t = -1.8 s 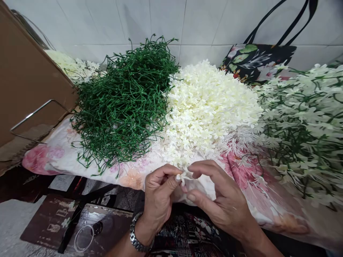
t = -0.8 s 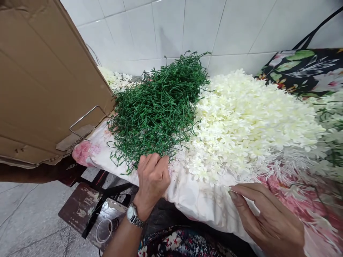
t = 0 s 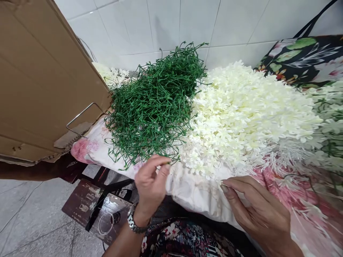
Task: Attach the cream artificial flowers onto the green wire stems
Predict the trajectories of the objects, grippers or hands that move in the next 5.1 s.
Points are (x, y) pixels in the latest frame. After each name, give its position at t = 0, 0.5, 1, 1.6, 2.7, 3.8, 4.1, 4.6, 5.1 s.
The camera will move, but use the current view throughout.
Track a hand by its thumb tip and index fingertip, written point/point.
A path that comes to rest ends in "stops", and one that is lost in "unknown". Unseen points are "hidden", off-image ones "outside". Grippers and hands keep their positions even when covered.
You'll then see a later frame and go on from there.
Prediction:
cream artificial flower: (220, 183) (219, 184) (220, 184) (220, 186) (231, 203) (210, 197) (210, 195) (205, 189) (202, 188)
green wire stem: hidden (166, 165) (168, 166) (167, 174) (209, 222) (204, 198) (204, 196) (199, 225) (192, 240)
left hand: (167, 164)/(172, 161) (161, 154)/(167, 153) (154, 163)/(164, 154) (156, 178)/(160, 189) (212, 209)/(216, 218) (204, 195)/(214, 200) (204, 192)/(209, 199) (199, 189)/(206, 199) (197, 188)/(205, 197)
right hand: (227, 187)/(222, 184) (226, 188)/(221, 185) (227, 188)/(222, 185) (226, 188)/(222, 186) (237, 204)/(235, 208) (219, 200)/(213, 203) (220, 197)/(213, 200) (213, 191)/(209, 196) (209, 188)/(203, 195)

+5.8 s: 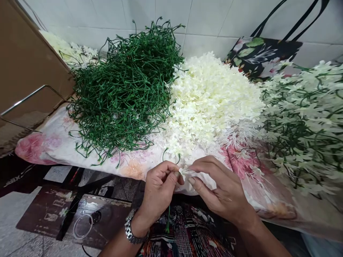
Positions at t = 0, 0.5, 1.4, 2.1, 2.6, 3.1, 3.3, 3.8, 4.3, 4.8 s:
cream artificial flower: (184, 173) (185, 172) (183, 171) (182, 171) (181, 171) (171, 153) (165, 161) (168, 173) (140, 155) (160, 148)
green wire stem: (169, 211) (171, 219) (171, 217) (166, 219) (172, 210) (175, 188) (181, 184) (178, 183) (148, 166) (186, 146)
left hand: (179, 171)/(182, 178) (179, 173)/(184, 178) (180, 172)/(183, 177) (181, 171)/(183, 177) (180, 168)/(177, 173) (175, 154)/(164, 154) (173, 166)/(162, 163) (186, 182)/(178, 191) (164, 158)/(162, 162) (184, 147)/(185, 155)
right hand: (192, 176)/(189, 170) (190, 172)/(186, 176) (189, 172)/(186, 176) (190, 172)/(183, 174) (194, 175)/(188, 170) (180, 211)/(170, 205) (192, 201)/(183, 201) (195, 187)/(184, 181) (233, 172)/(229, 176) (220, 159)/(216, 162)

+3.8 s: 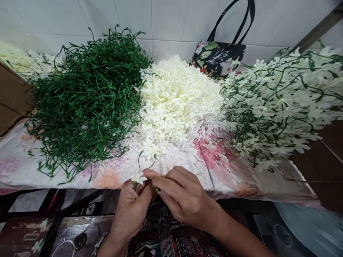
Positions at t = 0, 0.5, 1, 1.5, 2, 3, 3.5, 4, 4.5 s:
cream artificial flower: (139, 178) (106, 165) (128, 154) (146, 146) (140, 152) (131, 152) (131, 155) (137, 161) (140, 163)
green wire stem: (147, 186) (115, 175) (158, 148) (151, 150) (146, 155) (140, 156) (140, 159) (147, 165) (150, 167)
cream artificial flower: hidden hidden hidden (163, 150) (164, 151) (160, 158) (161, 160) (165, 162) (170, 163)
left hand: (158, 183)/(151, 193) (132, 163)/(131, 168) (157, 148)/(157, 157) (159, 145)/(158, 155) (161, 149)/(160, 157) (161, 155)/(158, 155) (162, 156)/(160, 157) (162, 161)/(163, 162) (159, 160)/(164, 162)
right hand: (162, 187)/(151, 182) (202, 165)/(200, 169) (187, 154)/(185, 158) (174, 149)/(168, 151) (174, 149)/(166, 153) (168, 160)/(162, 158) (169, 161)/(162, 161) (169, 161)/(165, 163) (174, 161)/(172, 163)

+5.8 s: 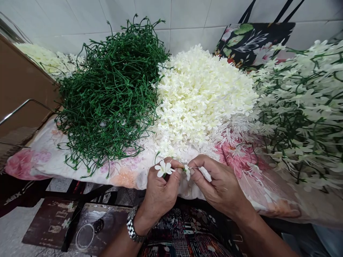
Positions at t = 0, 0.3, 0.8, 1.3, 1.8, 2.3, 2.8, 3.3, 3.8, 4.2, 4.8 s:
cream artificial flower: (164, 168) (165, 168) (168, 171) (156, 167) (164, 171) (171, 176) (154, 169) (154, 164) (150, 160) (147, 164) (176, 177)
green wire stem: (173, 174) (172, 173) (175, 173) (162, 173) (173, 174) (179, 171) (162, 175) (161, 174) (155, 169) (151, 172) (185, 176)
cream artificial flower: (187, 171) (185, 170) (183, 170) (182, 169) (184, 170) (185, 168) (185, 173) (182, 178) (180, 175) (173, 170) (197, 168)
left hand: (179, 168)/(185, 174) (178, 166)/(184, 171) (177, 168)/(184, 174) (176, 166)/(180, 171) (178, 168)/(184, 174) (176, 170)/(186, 171) (176, 169)/(181, 174) (181, 173)/(179, 183) (182, 172)/(176, 170) (179, 179)/(170, 170) (223, 189)/(206, 150)
right hand: (194, 169)/(191, 173) (191, 167)/(188, 172) (188, 168)/(186, 172) (192, 171)/(188, 163) (190, 171)/(186, 175) (189, 172)/(186, 174) (197, 174)/(195, 167) (191, 179)/(185, 180) (205, 175)/(199, 167) (192, 181)/(185, 182) (209, 180)/(200, 181)

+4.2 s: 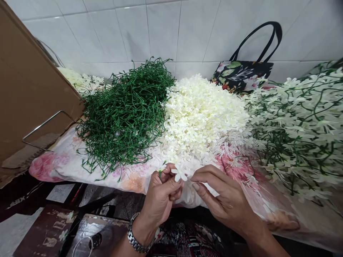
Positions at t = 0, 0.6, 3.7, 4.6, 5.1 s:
cream artificial flower: (159, 166) (182, 179) hidden hidden hidden
green wire stem: (162, 173) (190, 179) hidden hidden hidden
green wire stem: (164, 163) (164, 163) (164, 163) (164, 163) (171, 174)
cream artificial flower: (180, 172) (200, 173) hidden hidden hidden
left hand: (186, 179)/(177, 173) (222, 190)/(207, 159) unknown
right hand: (196, 183)/(190, 184) (209, 182)/(202, 182) (230, 157)/(228, 150) (210, 170)/(203, 166) (224, 166)/(219, 165)

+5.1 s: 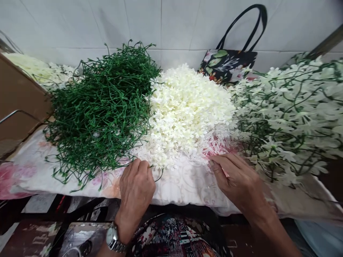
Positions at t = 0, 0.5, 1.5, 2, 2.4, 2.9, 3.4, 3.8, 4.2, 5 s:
green wire stem: (159, 176) (150, 176) (144, 184) (141, 189) (149, 198) (154, 192) (148, 204) (157, 198) (173, 192) (169, 197)
cream artificial flower: hidden hidden hidden (162, 167) (163, 172) (167, 170) (167, 174) (174, 174) stops
left hand: (145, 168)/(149, 173) (142, 163)/(142, 162) (168, 166)/(175, 170) (162, 166)/(158, 163) (166, 170)/(162, 168) (168, 171)/(166, 169) (171, 174)/(164, 174) (166, 178)/(172, 173) (170, 180)/(172, 179) (170, 175)/(170, 174)
right hand: (212, 163)/(208, 162) (242, 168)/(235, 169) (215, 178)/(208, 176) (191, 171)/(185, 174) (173, 171)/(168, 176) (173, 168)/(169, 175) (171, 182)/(166, 169) (180, 176)/(178, 179) (177, 177)/(173, 181) (178, 177)/(174, 178)

